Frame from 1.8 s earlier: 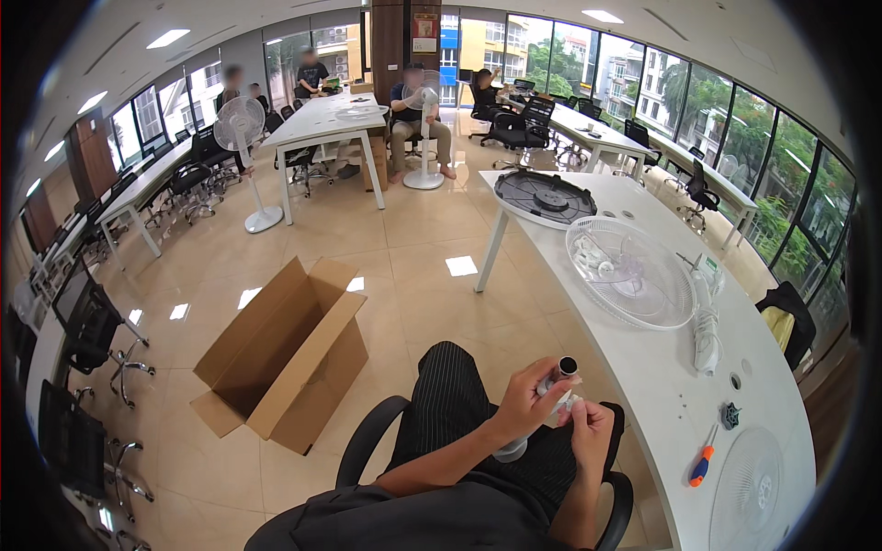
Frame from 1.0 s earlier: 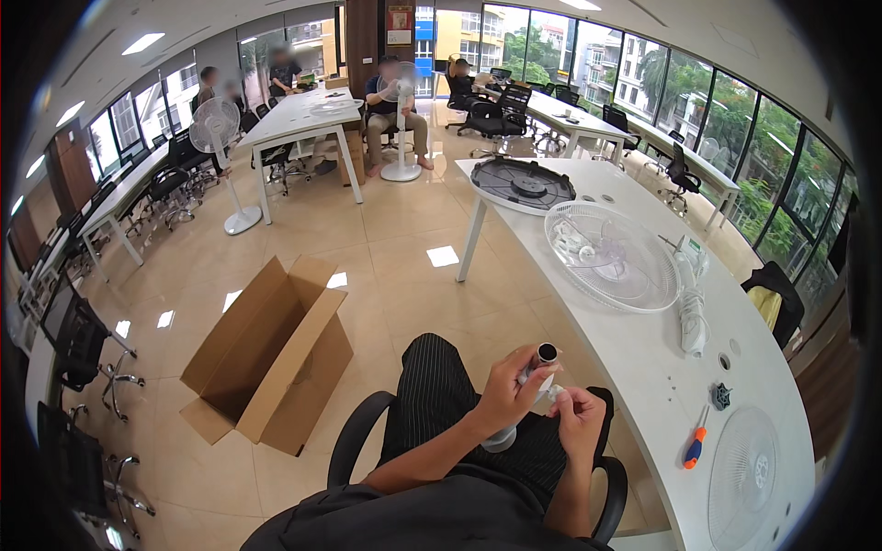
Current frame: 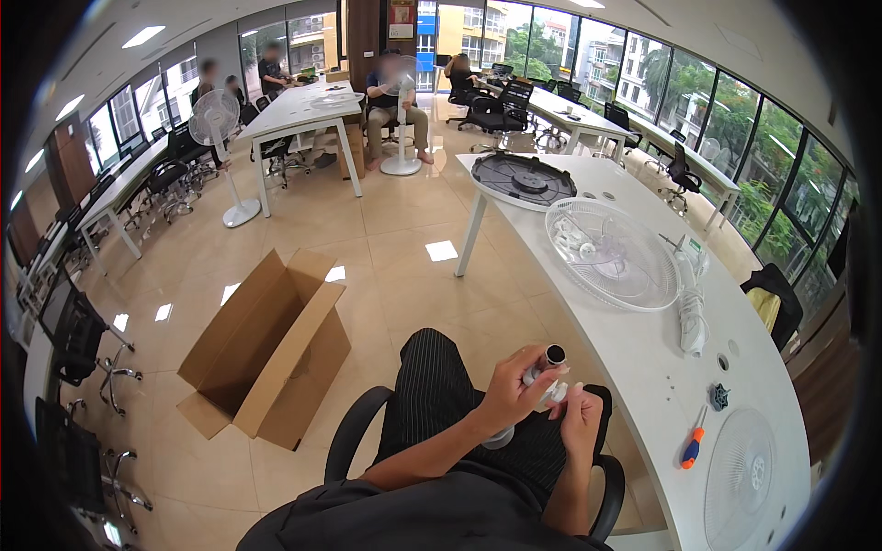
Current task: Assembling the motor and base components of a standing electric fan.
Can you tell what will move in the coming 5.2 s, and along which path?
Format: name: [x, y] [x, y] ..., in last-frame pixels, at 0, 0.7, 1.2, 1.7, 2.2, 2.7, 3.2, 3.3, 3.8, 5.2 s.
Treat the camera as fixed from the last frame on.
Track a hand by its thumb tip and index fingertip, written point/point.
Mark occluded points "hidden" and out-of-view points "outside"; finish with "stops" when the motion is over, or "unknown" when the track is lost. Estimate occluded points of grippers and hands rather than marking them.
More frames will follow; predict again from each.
right hand: [550, 397]/[552, 388] [563, 390]/[552, 398] [574, 386]/[556, 398] [563, 389]/[544, 412] [583, 390]/[554, 402] [560, 399]/[554, 398] [563, 393]/[556, 394] [555, 404]/[551, 403] [563, 396]/[560, 398] [554, 388]/[556, 396]

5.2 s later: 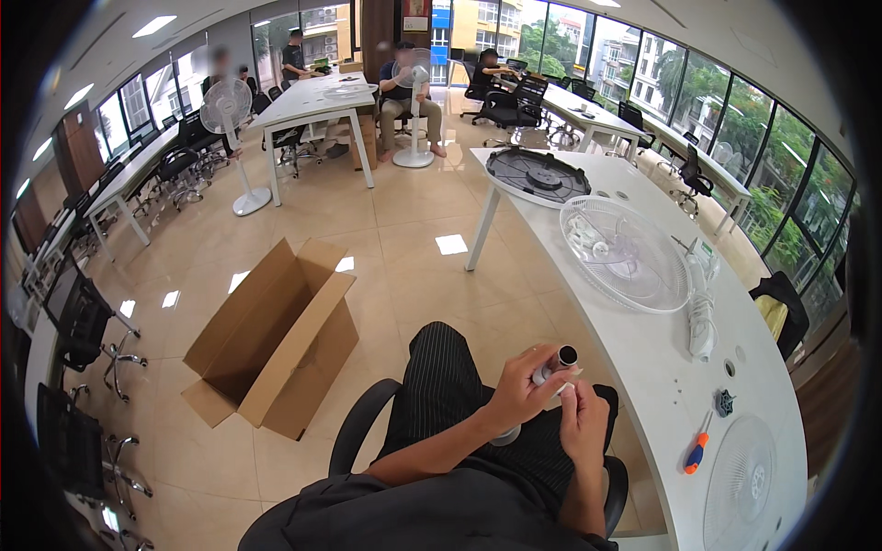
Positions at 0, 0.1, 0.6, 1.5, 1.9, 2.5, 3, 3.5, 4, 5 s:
white fan stand pole: [533, 399] [531, 400] [535, 395] [536, 391] [555, 396] [558, 392] [539, 389] [542, 398] [539, 396] [532, 425]
small white locking knob: [566, 390] [564, 391] [572, 403] [553, 389] [561, 389] [559, 381] [557, 378] [570, 395] [566, 402] [560, 416]
left hand: [565, 372]/[566, 362] [565, 372]/[565, 362] [576, 387]/[574, 371] [559, 365]/[560, 357] [566, 363]/[569, 345] [562, 348]/[565, 333] [560, 353]/[562, 340] [567, 370]/[569, 358] [577, 365]/[574, 348] [581, 402]/[581, 396]
right hand: [565, 387]/[567, 395] [568, 384]/[566, 396] [575, 392]/[568, 404] [563, 374]/[551, 397] [549, 397]/[566, 372] [547, 386]/[567, 365] [540, 390]/[553, 372] [550, 401]/[560, 386] [576, 377]/[561, 411] [573, 409]/[551, 434]

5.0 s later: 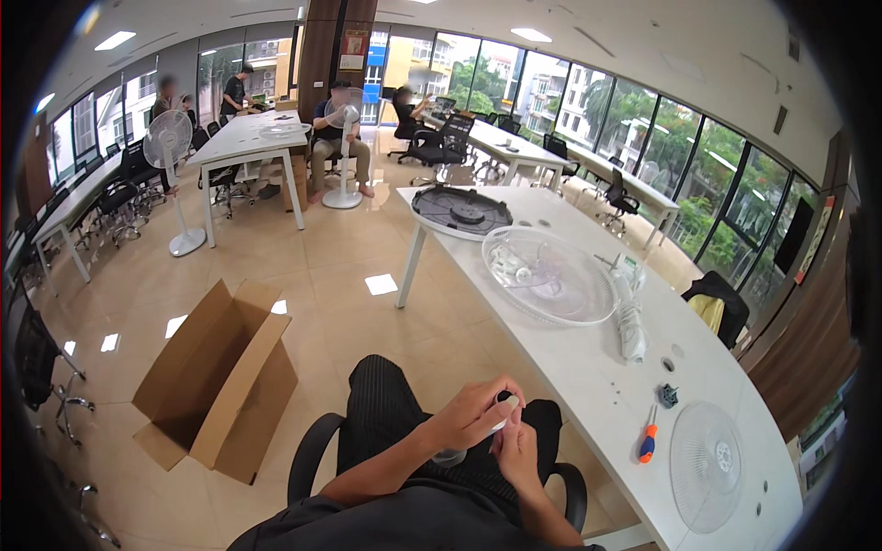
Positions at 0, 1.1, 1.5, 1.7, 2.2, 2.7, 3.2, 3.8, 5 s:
white fan stand pole: [471, 433] [494, 425] [497, 436] [494, 435] [480, 422] [448, 371] [406, 358] [436, 370] [451, 380]
small white locking knob: [499, 426] [498, 436] [498, 440] [493, 428] [506, 418] [471, 352] [412, 329] [443, 345] [466, 361]
left hand: [513, 405]/[514, 402] [504, 419]/[499, 413] [515, 433]/[509, 420] [511, 426]/[507, 412] [496, 452]/[498, 402] [463, 372]/[463, 346] [402, 343]/[407, 328] [435, 361]/[434, 340] [456, 382]/[456, 354]
right hand: [509, 417]/[494, 444] [496, 423]/[487, 445] [501, 426]/[495, 454] [500, 421]/[490, 451] [523, 379]/[504, 400] [515, 286]/[518, 288] [498, 263]/[500, 257] [577, 288]/[581, 285] [546, 312]/[559, 301]

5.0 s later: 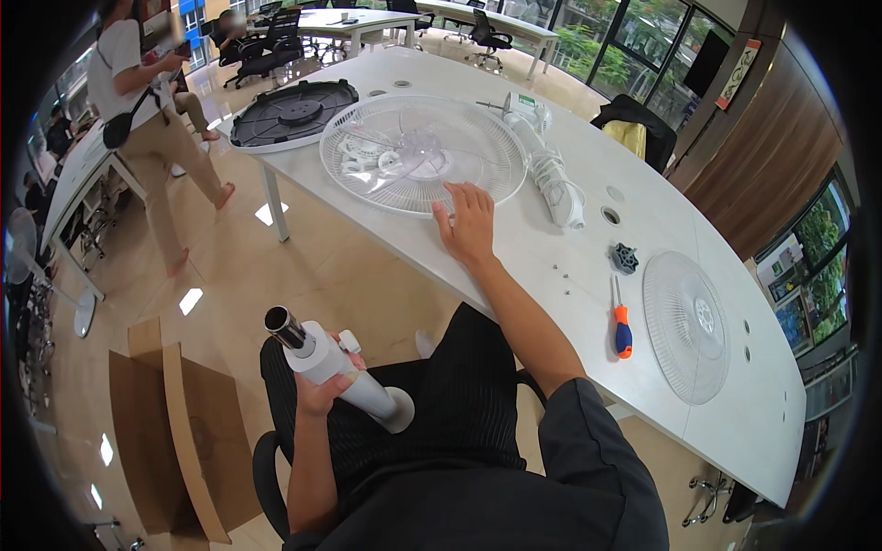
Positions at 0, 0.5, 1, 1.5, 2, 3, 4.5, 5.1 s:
white fan stand pole: [345, 377] [354, 379] [362, 401] [447, 430] [496, 318] [293, 280] [399, 154] [387, 163]
small white locking knob: [350, 342] [355, 337] [395, 372] [382, 515] [424, 455] hidden hidden hidden
deep white fan grille holding blade and parts: [423, 153] [423, 153] [423, 153] [423, 153] [423, 153] [442, 129] [645, 194] [642, 198]
white vented motor cover: [368, 156] [368, 156] [368, 156] [368, 156] [368, 156] [378, 130] [611, 176] [613, 175]
left hand: [351, 380]/[333, 336] [361, 384]/[346, 342] [411, 409]/[402, 385] [486, 412]/[478, 389] [430, 371]/[452, 347] [336, 391]/[310, 349] [374, 207]/[357, 174] [367, 245]/[336, 200]
right hand: [436, 206]/[448, 186] [443, 219]/[456, 198] [425, 383]/[416, 423] [499, 352]/[462, 347] [506, 281]/[494, 274] [505, 174]/[493, 174] [665, 236]/[655, 241] [555, 206]/[580, 195]

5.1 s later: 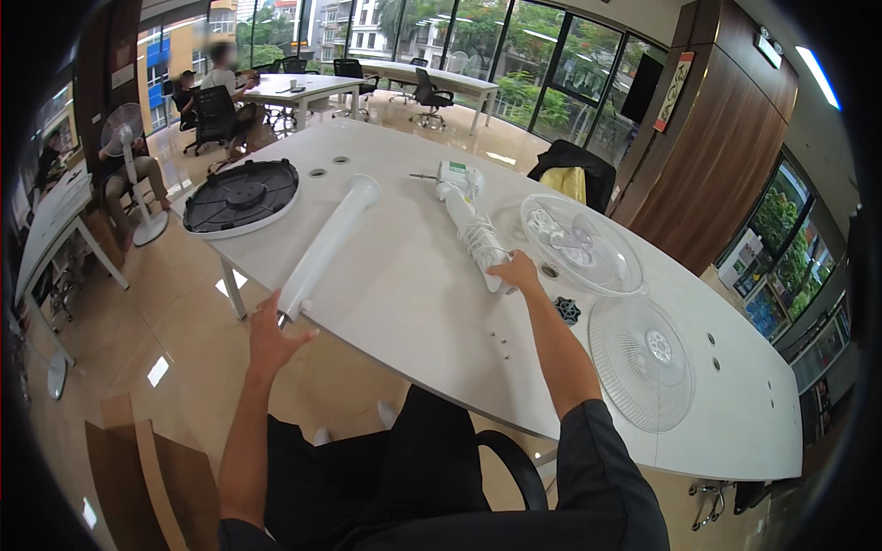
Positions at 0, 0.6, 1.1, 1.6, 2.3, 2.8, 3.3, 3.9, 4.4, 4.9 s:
white fan motor assembly with cord: [471, 223] [423, 254] [416, 351] [423, 356] [416, 359] [312, 432] [303, 474] [303, 492] [314, 491] [306, 491]
left hand: [310, 331]/[278, 290] [313, 371]/[276, 346] [370, 337]/[381, 350] [392, 306]/[399, 335] [416, 352]/[402, 336] [311, 480]/[294, 432] [293, 495]/[297, 456] [311, 510]/[314, 474] [359, 514]/[349, 467] [356, 503]/[351, 462]
right hand: [490, 271]/[515, 254] [403, 310]/[439, 299] [406, 432]/[449, 387] [397, 479]/[443, 421] [488, 319]/[488, 320] [444, 407]/[382, 411] [392, 432]/[363, 447] [378, 447]/[367, 456] [386, 441]/[385, 427] [536, 250]/[548, 243]

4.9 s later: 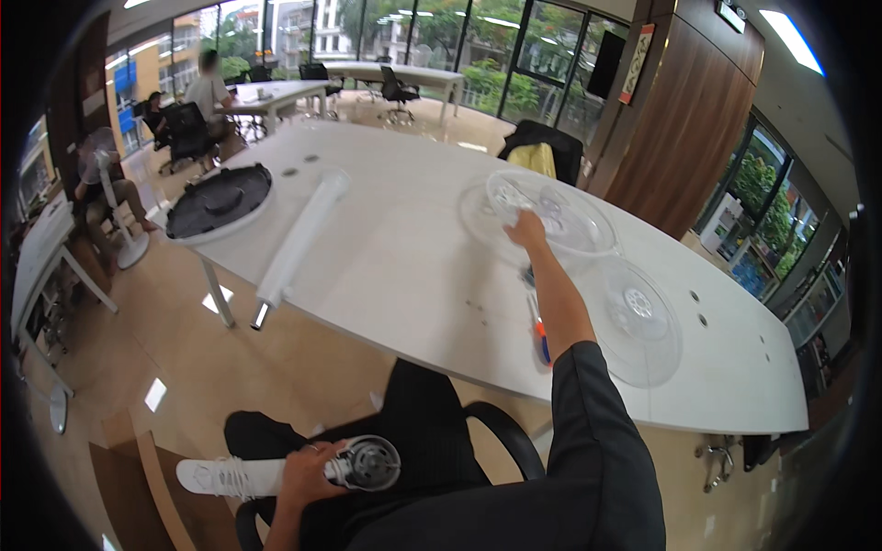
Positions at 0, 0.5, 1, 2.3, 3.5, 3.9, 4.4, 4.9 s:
deep white fan grille holding blade and parts: [550, 214] [521, 210] [488, 222] stops
white vented motor cover: [510, 198] [479, 206] [461, 240] [445, 216] [369, 453] [376, 469] [364, 461] [363, 461]
right hand: [506, 225]/[517, 217] [498, 228]/[515, 247] [520, 253]/[541, 263] [445, 216]/[455, 215] [375, 444]/[380, 431] [379, 467]/[390, 457] [380, 468]/[374, 450] [380, 466]/[375, 449]

